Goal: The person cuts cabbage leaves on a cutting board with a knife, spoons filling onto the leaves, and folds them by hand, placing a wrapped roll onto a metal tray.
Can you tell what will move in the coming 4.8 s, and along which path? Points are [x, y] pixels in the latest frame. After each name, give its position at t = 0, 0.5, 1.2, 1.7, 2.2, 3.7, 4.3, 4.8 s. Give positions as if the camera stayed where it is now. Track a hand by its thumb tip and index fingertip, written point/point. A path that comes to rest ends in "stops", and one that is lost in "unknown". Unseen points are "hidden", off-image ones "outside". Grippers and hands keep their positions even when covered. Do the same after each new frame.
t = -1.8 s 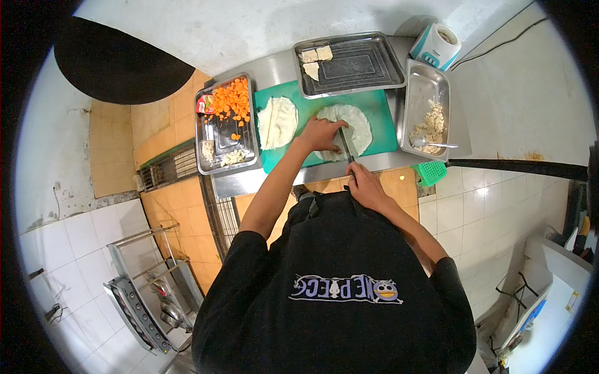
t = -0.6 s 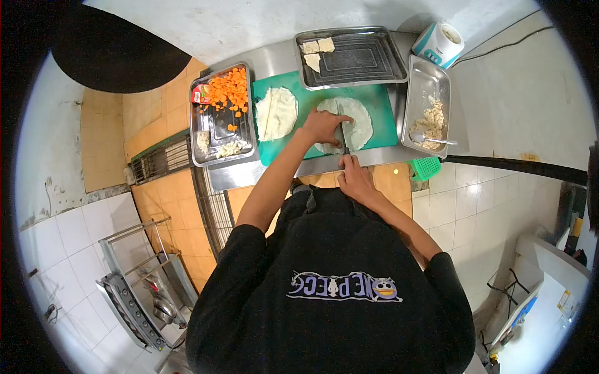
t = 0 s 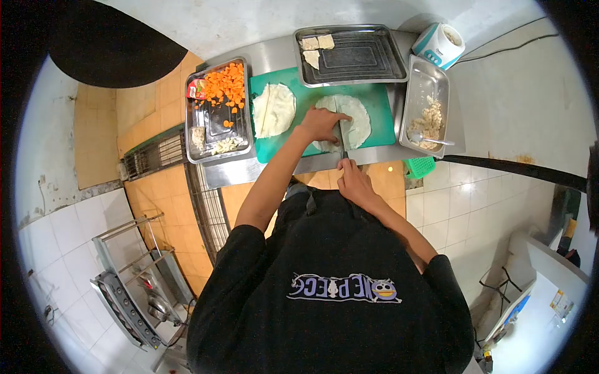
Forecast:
black-handled kitchen knife: [343, 145] [343, 151] [346, 164] [347, 166] [348, 170] [379, 109] [383, 114] [388, 111]
half piece of pale wrapper leaf: hidden hidden hidden hidden hidden [325, 124] [293, 122] [282, 110]
left hand: [335, 147]/[350, 119] [335, 147]/[350, 120] [335, 147]/[349, 120] [335, 147]/[349, 120] [335, 146]/[350, 119] [321, 120]/[311, 116] [289, 120]/[284, 108] [316, 115]/[302, 111]
right hand: [341, 177]/[343, 166] [343, 184]/[344, 172] [345, 198]/[346, 186] [348, 204]/[348, 192] [350, 210]/[351, 199] [378, 143]/[376, 134] [374, 149]/[379, 136] [389, 134]/[388, 128]

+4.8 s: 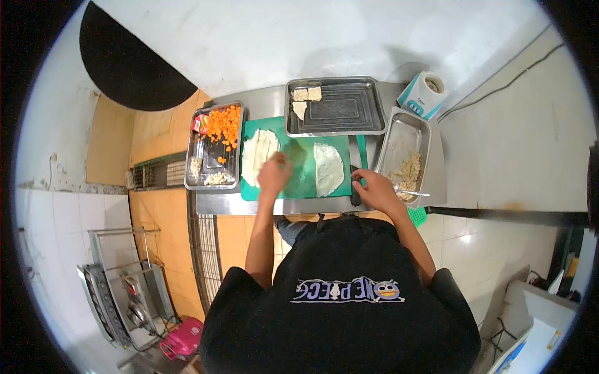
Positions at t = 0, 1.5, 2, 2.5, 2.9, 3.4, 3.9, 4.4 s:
black-handled kitchen knife: [356, 168] [356, 168] [356, 168] [356, 168] [350, 165] [329, 181] [324, 184] [347, 174]
thin pale wrapper leaf: [328, 168] [316, 177] [317, 176] [318, 176] [318, 176] [318, 176] [318, 176] [325, 175]
left hand: [292, 163]/[283, 157] [303, 182]/[310, 168] [295, 185]/[300, 172] [322, 196]/[322, 185] [320, 194]/[322, 190] [327, 200]/[317, 174] [327, 199]/[316, 175] [324, 177]/[320, 165]
right hand: [354, 184]/[355, 178] [328, 162]/[322, 158] [331, 169]/[337, 155] [350, 187]/[345, 167] [354, 190]/[355, 167] [342, 204]/[342, 183] [338, 207]/[334, 188] [351, 196]/[353, 177]

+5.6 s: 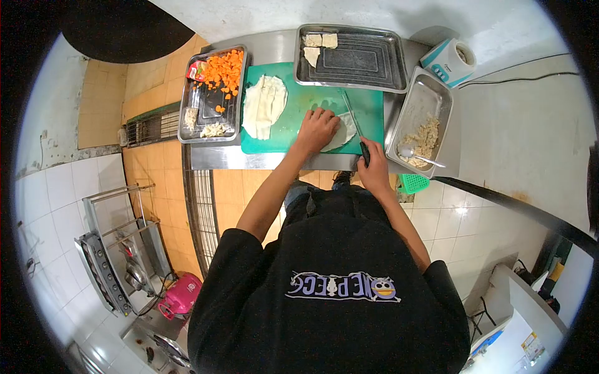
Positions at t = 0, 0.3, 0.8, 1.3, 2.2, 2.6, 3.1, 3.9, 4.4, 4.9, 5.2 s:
black-handled kitchen knife: [358, 131] [352, 135] [342, 139] [335, 141] stops
left hand: [335, 128]/[336, 120] [335, 149]/[335, 125] [333, 157]/[330, 128] [332, 160]/[325, 131] [333, 154]/[325, 127] stops
right hand: [363, 158]/[363, 138] [358, 162]/[357, 141] [351, 166]/[348, 145] [343, 171]/[341, 149] stops

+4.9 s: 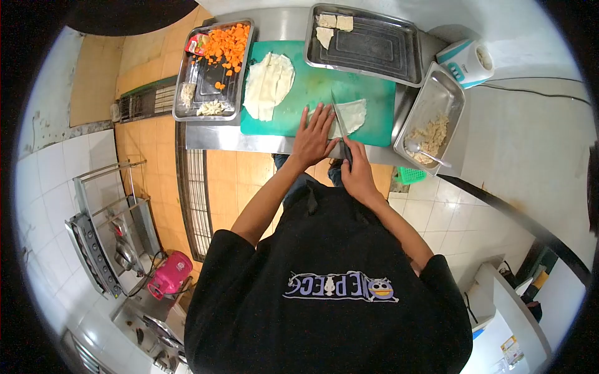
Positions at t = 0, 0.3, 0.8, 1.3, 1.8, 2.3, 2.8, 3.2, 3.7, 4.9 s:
black-handled kitchen knife: [343, 132] [343, 131] [342, 131] [342, 133] [343, 137] [344, 146] [346, 151] [349, 157] [353, 162] [347, 140]
right hand: [348, 160]/[347, 137] [347, 161]/[346, 137] [347, 161]/[346, 137] [347, 164]/[347, 141] [347, 166]/[347, 143] [351, 176]/[350, 153] [354, 182]/[352, 157] [357, 186]/[355, 161] [362, 191]/[359, 165] [354, 168]/[356, 140]

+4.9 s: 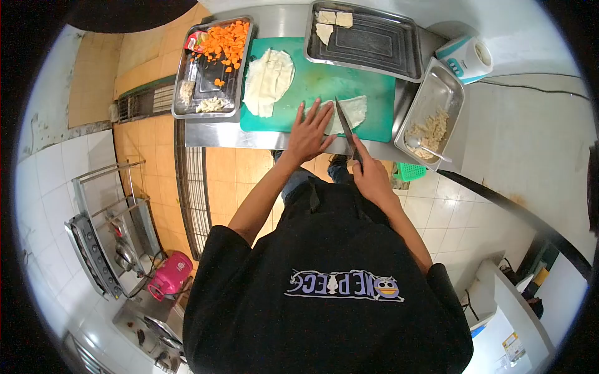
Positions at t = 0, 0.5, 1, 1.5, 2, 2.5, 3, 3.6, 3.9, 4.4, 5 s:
black-handled kitchen knife: [348, 136] [347, 136] [345, 135] [345, 139] [346, 142] [348, 144] [349, 150] [366, 171] [385, 138] [386, 118] [378, 102]
thin pale wrapper leaf: [346, 113] [346, 113] [346, 113] [346, 113] [346, 113] [346, 113] [346, 113] [346, 113] [346, 113] [330, 124] [310, 116]
left hand: [335, 135]/[331, 108] [338, 134]/[331, 105] [334, 126]/[345, 107] [327, 120]/[342, 110] [328, 120]/[346, 112] [333, 129]/[346, 121] [337, 133]/[346, 120] [335, 133]/[346, 118] [334, 122]/[325, 96] [329, 121]/[319, 116] [304, 114]/[299, 97]
right hand: [356, 163]/[357, 135] [354, 167]/[355, 139] [352, 165]/[354, 136] [353, 174]/[353, 143] [358, 179]/[357, 149] [358, 183]/[358, 153] [360, 190]/[359, 159] [382, 198]/[375, 170] [389, 171]/[391, 143] [387, 150]/[394, 126] [379, 137]/[384, 110]

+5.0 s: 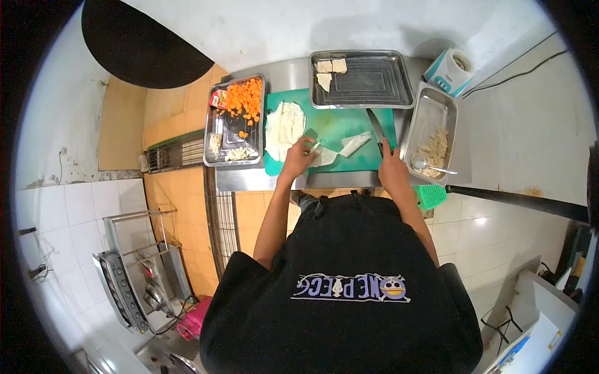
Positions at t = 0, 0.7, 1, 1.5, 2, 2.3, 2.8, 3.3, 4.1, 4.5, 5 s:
thin pale wrapper leaf: [323, 156] [304, 161] [291, 174] [306, 162] [352, 153] [350, 147] stops
small piece of pale wrapper leaf: [356, 143] [350, 148] [343, 150] [304, 136] [311, 136] stops
metal spoon: [431, 167] [431, 167] [431, 167] [431, 167] [431, 167] [431, 167] [426, 163] [421, 165] [427, 149] [419, 164] [418, 158]
left hand: [318, 155]/[312, 141] [301, 157]/[300, 152] [283, 167]/[286, 165] [299, 153]/[303, 149] [344, 148]/[345, 139] [325, 151]/[321, 138] [343, 156]/[342, 162] [395, 160]/[393, 152] [421, 178]/[402, 142] stops
right hand: [386, 165]/[385, 140] [360, 145]/[347, 134] [348, 148]/[343, 144] [310, 153]/[306, 141] [360, 148]/[357, 137] [368, 150]/[368, 138] [430, 165]/[431, 157] [441, 170]/[444, 166] [444, 144]/[443, 143] [440, 162]/[439, 158] [437, 156]/[435, 152]

